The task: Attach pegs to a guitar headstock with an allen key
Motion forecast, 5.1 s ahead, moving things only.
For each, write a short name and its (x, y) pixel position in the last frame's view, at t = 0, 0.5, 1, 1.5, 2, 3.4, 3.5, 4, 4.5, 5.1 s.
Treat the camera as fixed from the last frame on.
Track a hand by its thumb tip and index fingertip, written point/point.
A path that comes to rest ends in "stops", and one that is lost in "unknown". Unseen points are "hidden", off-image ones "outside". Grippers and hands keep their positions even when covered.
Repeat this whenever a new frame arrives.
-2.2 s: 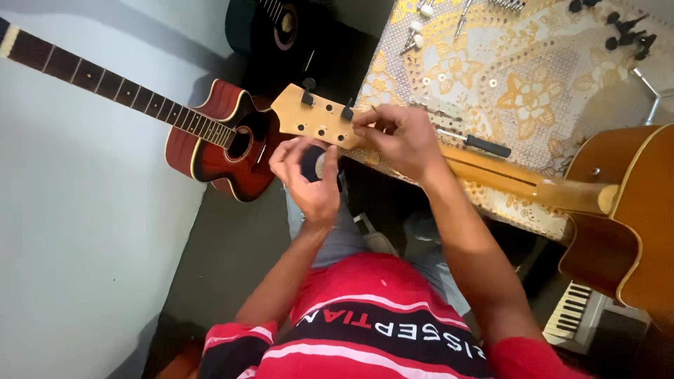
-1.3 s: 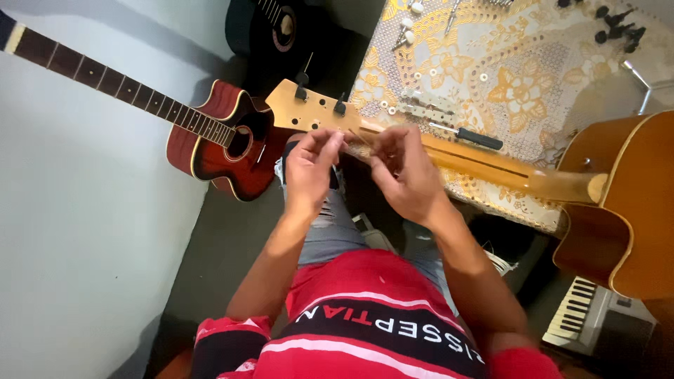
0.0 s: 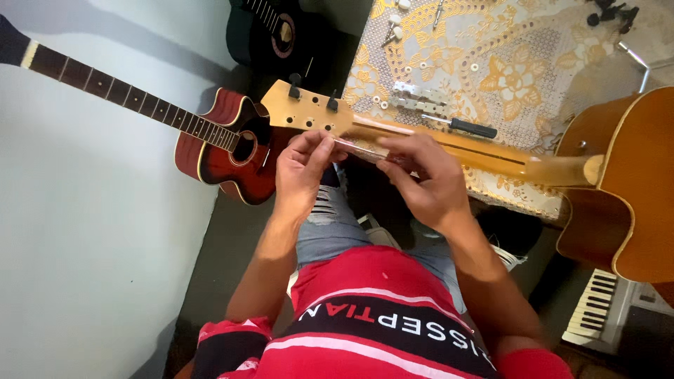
small clear-handled screwdriver: (369, 152) (398, 144) (391, 145) (395, 134) (386, 111) hidden hidden hidden hidden hidden
left hand: (328, 139)/(332, 138) (345, 141)/(349, 139) (342, 144)/(344, 137) (343, 146)/(342, 139) (322, 118)/(303, 115) (328, 118)/(321, 110) (328, 118)/(322, 110) (329, 118)/(322, 110) (328, 119)/(321, 109) (329, 118)/(318, 106)
right hand: (382, 162)/(384, 145) (400, 138)/(393, 139) (416, 135)/(406, 135) (424, 125)/(416, 130) (398, 97)/(394, 108) (321, 100)/(330, 97) (322, 95)/(333, 98) (333, 110)/(333, 96) (344, 105)/(328, 94) (337, 107)/(319, 85)

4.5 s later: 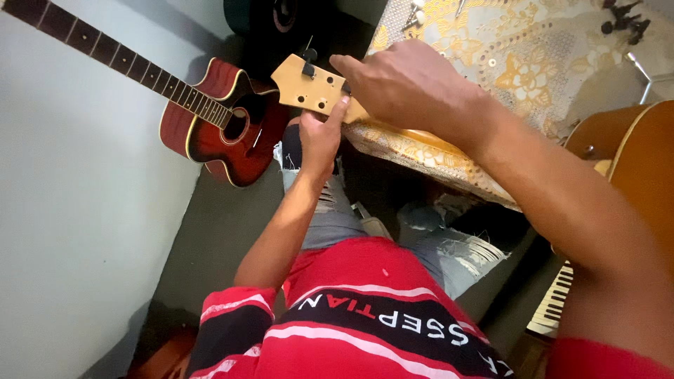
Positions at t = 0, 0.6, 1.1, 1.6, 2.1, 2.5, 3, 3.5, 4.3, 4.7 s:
left hand: (342, 101)/(333, 90) (343, 100)/(329, 86) (344, 101)/(333, 89) (344, 101)/(332, 87) (344, 100)/(333, 87) (345, 100)/(336, 89) (333, 104)/(314, 89) (330, 151)/(319, 142) (322, 147)/(317, 143) (321, 150)/(311, 141)
right hand: (369, 87)/(352, 73) (362, 88)/(344, 62) (362, 87)/(352, 72) (361, 88)/(345, 62) (359, 87)/(353, 65) (359, 92)/(358, 72) (457, 31)/(443, 4) outside outside outside

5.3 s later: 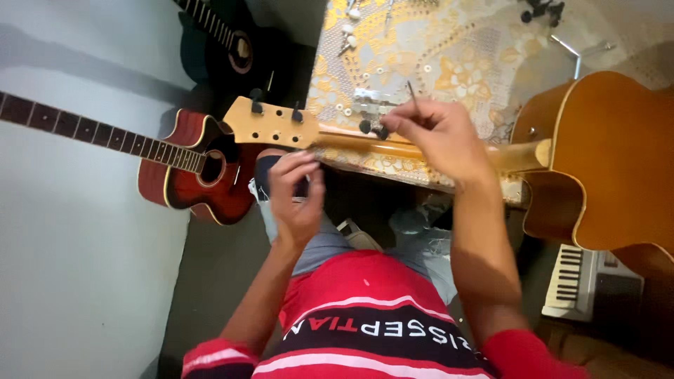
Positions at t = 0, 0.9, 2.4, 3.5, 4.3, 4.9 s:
small clear-handled screwdriver: (414, 99) (391, 113) (351, 138) (364, 138) stops
black tuning peg: (374, 130) (349, 149) (272, 152) (271, 121) (276, 108) (277, 108)
left hand: (312, 169)/(305, 166) (355, 164)/(339, 140) (275, 160)/(262, 148) (263, 119)/(261, 105) (282, 92)/(291, 94) (283, 89)/(293, 91)
right hand: (387, 121)/(384, 120) (364, 143)/(358, 141) (336, 158)/(327, 144) (349, 155)/(339, 149) stops

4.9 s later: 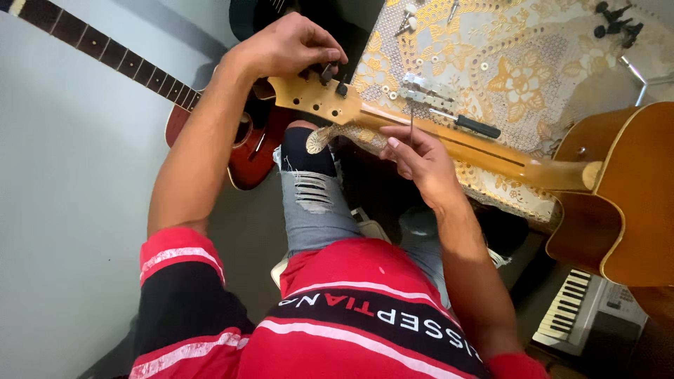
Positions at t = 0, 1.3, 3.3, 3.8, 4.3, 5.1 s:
small clear-handled screwdriver: (411, 126) hidden hidden hidden hidden (476, 85)
left hand: (338, 55)/(345, 59) (328, 79)/(333, 64) (313, 63)/(308, 38) (302, 70)/(298, 47) (291, 77)/(286, 59) (438, 98)/(446, 89)
right hand: (391, 141)/(382, 131) (388, 147)/(395, 143) unknown

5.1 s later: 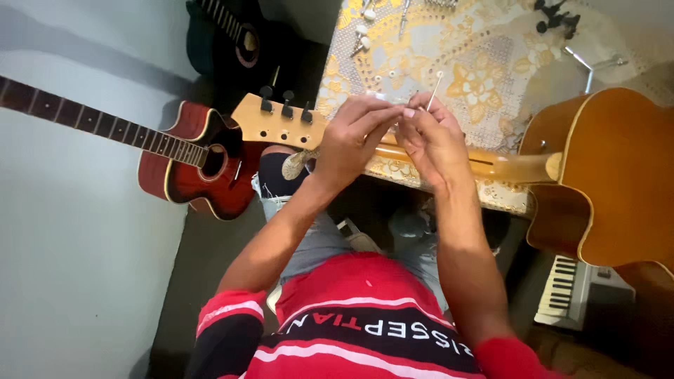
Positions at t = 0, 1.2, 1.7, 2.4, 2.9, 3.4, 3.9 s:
small clear-handled screwdriver: (431, 99) (283, 90) (286, 87) (287, 90) (296, 85) (321, 96) (305, 114)
left hand: (396, 119)/(402, 110) (283, 116)/(286, 113) (281, 116)/(286, 112) (282, 117)/(286, 111) (284, 120)/(288, 112) stops
right hand: (405, 116)/(410, 109) (291, 118)/(292, 108) (289, 115)/(295, 102) (288, 118)/(297, 104) (295, 114)/(300, 99) (327, 112)/(336, 102) (307, 119)/(317, 117)

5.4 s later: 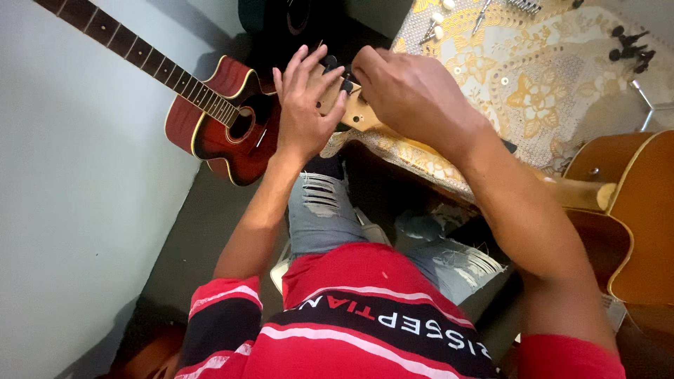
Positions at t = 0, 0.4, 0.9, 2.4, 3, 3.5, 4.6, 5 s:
right hand: (365, 76)/(368, 74) (364, 86)/(364, 79) (368, 79)/(358, 62) (368, 92)/(357, 67) (366, 91)/(352, 66) (368, 85)/(370, 78) (362, 87)/(363, 85) (364, 85)/(363, 77)

